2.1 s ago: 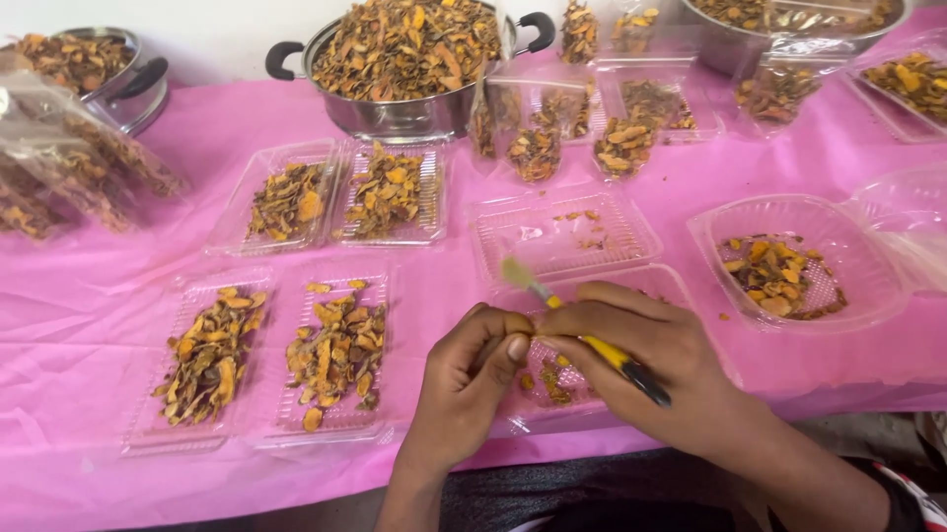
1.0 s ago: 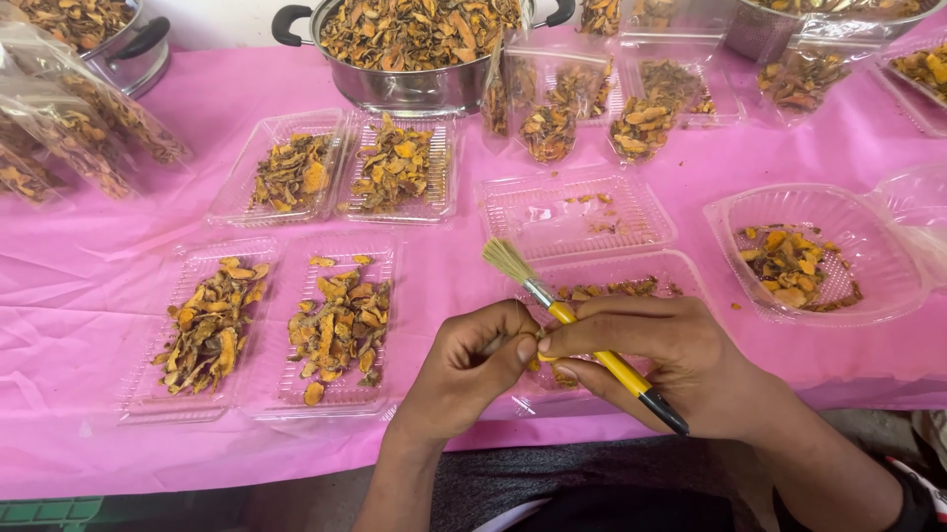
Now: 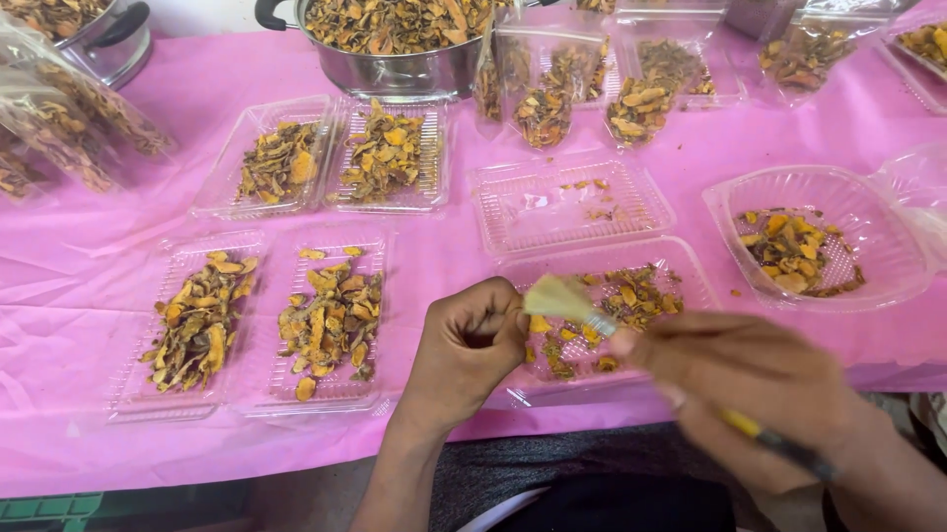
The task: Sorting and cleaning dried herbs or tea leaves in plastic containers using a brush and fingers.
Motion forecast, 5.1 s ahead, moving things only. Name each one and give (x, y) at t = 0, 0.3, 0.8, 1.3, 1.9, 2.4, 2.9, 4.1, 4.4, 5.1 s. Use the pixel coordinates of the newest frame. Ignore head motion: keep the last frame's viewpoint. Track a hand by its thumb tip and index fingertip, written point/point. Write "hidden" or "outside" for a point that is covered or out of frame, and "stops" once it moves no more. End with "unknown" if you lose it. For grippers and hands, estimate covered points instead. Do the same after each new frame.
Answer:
yellow-handled paintbrush: (681, 380) (707, 383) (622, 283) (865, 177) (834, 183) (746, 195) (721, 244) (612, 289) (607, 283) (602, 274)
left hand: (528, 322)/(514, 346) (531, 317)/(518, 342) (535, 322)/(537, 335) (529, 309)/(535, 299) (529, 309)/(534, 308) (528, 308)/(536, 311) (529, 311)/(535, 316) (530, 308)/(537, 316) (532, 309)/(539, 313) (541, 325)/(540, 344)
right hand: (673, 404)/(627, 354) (686, 390)/(645, 356) (591, 327)/(563, 289) (799, 197)/(791, 184) (795, 206)/(775, 214) (699, 250)/(691, 253) (678, 307)/(679, 303) (605, 344)/(594, 347) (586, 339)/(596, 344) (571, 339)/(583, 324)

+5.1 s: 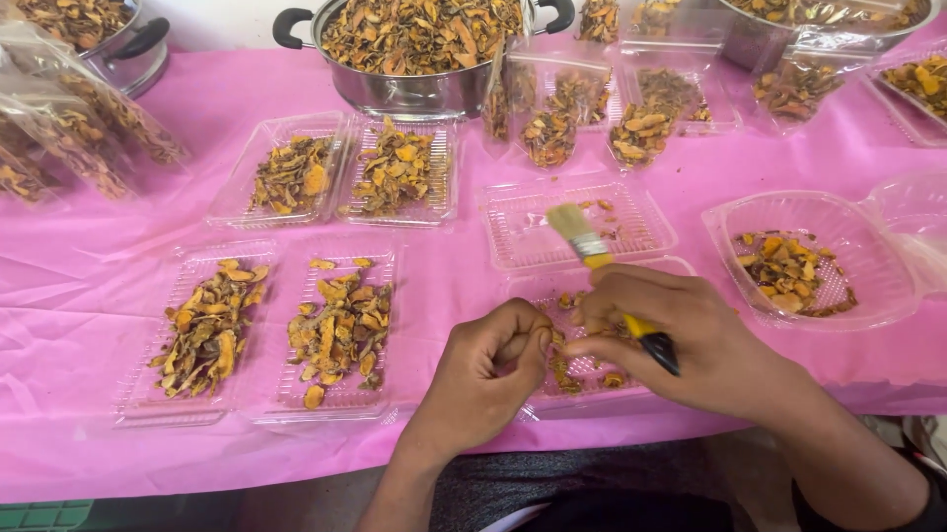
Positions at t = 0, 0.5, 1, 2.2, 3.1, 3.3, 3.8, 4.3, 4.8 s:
yellow-handled paintbrush: (614, 290) (656, 396) (617, 345) (710, 392) (865, 203) (847, 220) (644, 298) (619, 293) (672, 300)
small dried root chip: (555, 337) (540, 316) (547, 320) (544, 316) hidden hidden hidden hidden hidden
small dried yellow root slice: hidden hidden hidden hidden hidden hidden hidden (576, 335) (558, 328)
left hand: (551, 338)/(550, 357) (537, 316)/(526, 346) (539, 316)/(532, 348) (534, 326)/(532, 348) (530, 329)/(547, 311) (527, 329)/(546, 314) (528, 331)/(546, 324) (555, 340)/(562, 348) (541, 345)/(543, 350)
right hand: (583, 351)/(595, 337) (698, 407)/(643, 373) (606, 380)/(582, 356) (708, 407)/(649, 360) (804, 216)/(803, 206) (819, 239)/(794, 229) (611, 361)/(604, 357) (580, 354)/(569, 335) (652, 321)/(601, 267)

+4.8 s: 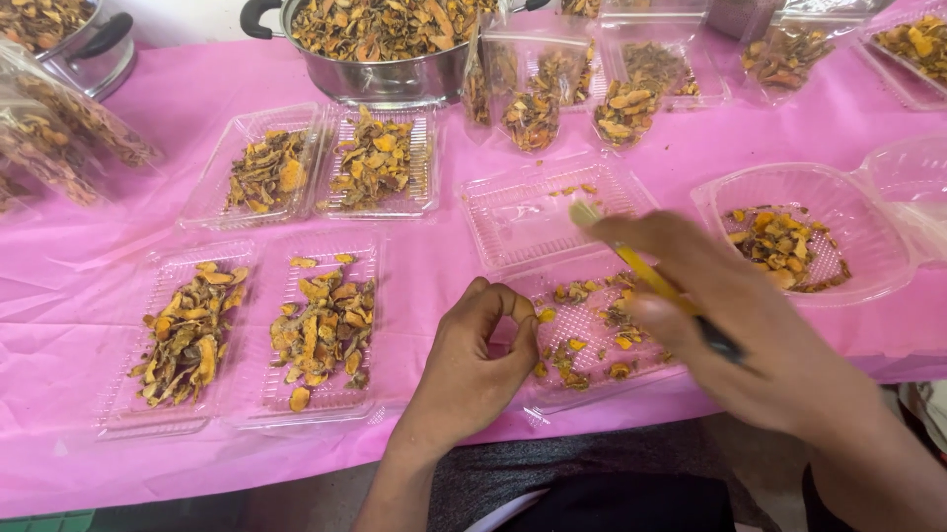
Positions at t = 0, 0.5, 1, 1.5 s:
yellow-handled paintbrush: (657, 282) (701, 376) (687, 381) (610, 320)
right hand: (636, 305)/(583, 251) (734, 392)/(667, 356) (709, 393)/(662, 373) (594, 349)/(578, 328)

